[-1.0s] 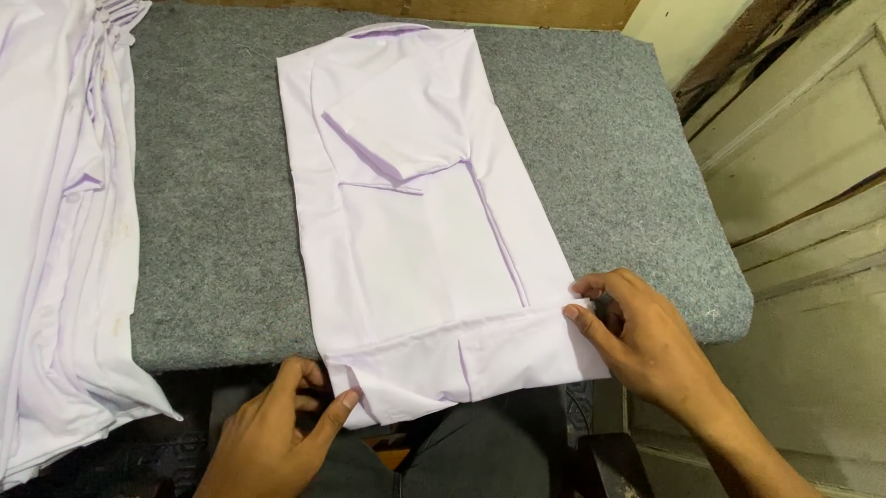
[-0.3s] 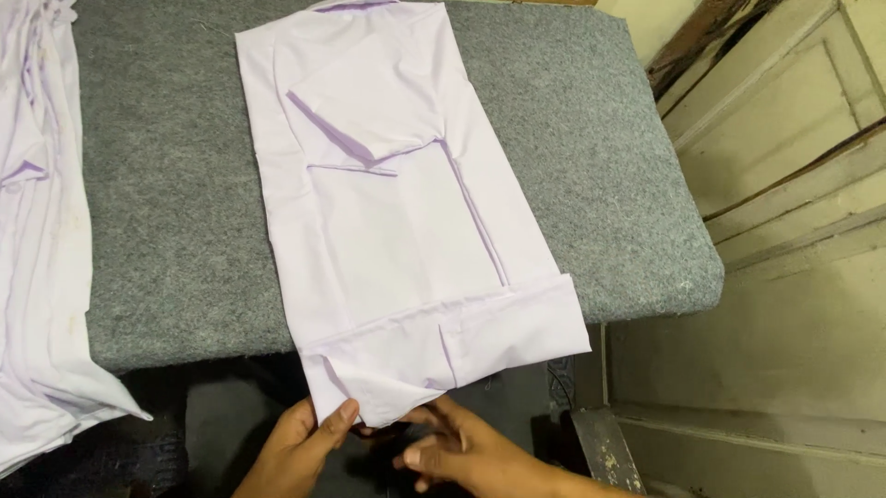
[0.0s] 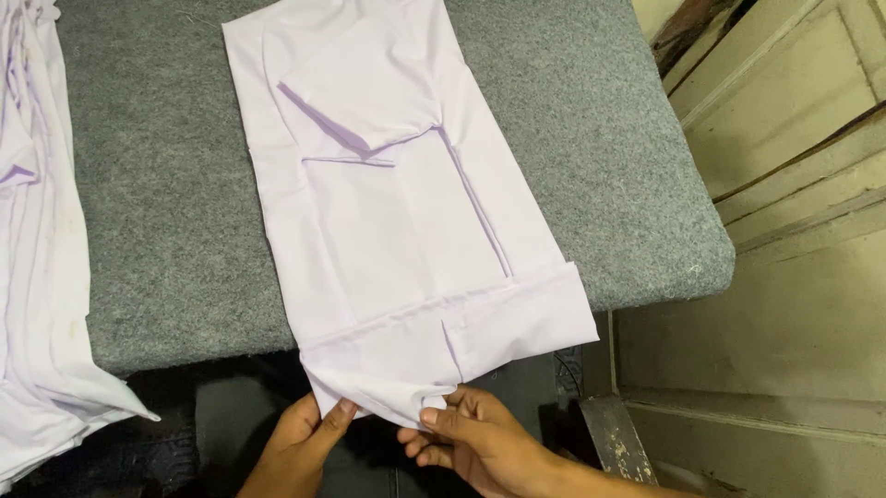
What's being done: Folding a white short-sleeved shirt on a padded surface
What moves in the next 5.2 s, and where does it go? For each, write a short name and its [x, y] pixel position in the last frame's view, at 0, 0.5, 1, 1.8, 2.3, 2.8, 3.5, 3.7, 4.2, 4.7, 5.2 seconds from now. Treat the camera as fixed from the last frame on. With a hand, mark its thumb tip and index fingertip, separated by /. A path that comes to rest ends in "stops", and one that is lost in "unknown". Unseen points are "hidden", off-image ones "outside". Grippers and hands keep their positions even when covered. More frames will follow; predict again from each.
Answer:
white short-sleeved shirt: [396, 205] [394, 205] [393, 205] [392, 208] [388, 209] [387, 207] [385, 214] [386, 216] [389, 209] [390, 214] [388, 225]
left hand: [353, 403]/[371, 378] [355, 403]/[366, 384] [364, 414]/[352, 381] [353, 413]/[328, 362] [323, 385]/[295, 363] [312, 369]/[319, 368] [314, 394]/[317, 364] [313, 362]/[325, 349] [343, 421]/[322, 379] [346, 417]/[352, 395] [293, 428]/[255, 387]
right hand: [423, 414]/[411, 410] [482, 409]/[484, 383] [449, 419]/[452, 383] [466, 373]/[452, 360] [452, 338]/[455, 318] [568, 316]/[581, 259] [467, 391]/[467, 375] [448, 344]/[452, 334] [445, 329]/[459, 286] [572, 342]/[597, 331] [551, 371]/[560, 328]

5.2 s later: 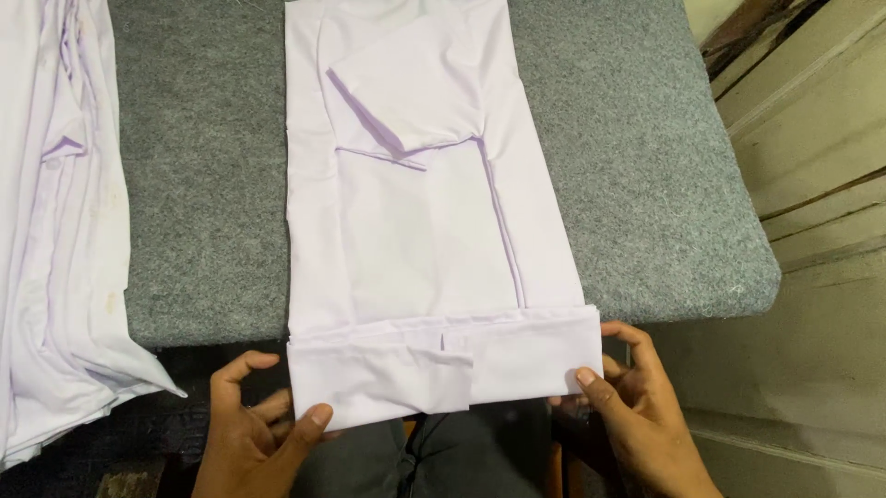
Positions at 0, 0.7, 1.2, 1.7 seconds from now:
left hand: [321, 411]/[285, 367] [310, 396]/[293, 432] [277, 411]/[297, 396] [335, 423]/[295, 386]
right hand: [583, 375]/[593, 333] [586, 352]/[602, 384] [593, 365]/[584, 351] [603, 370]/[586, 357]

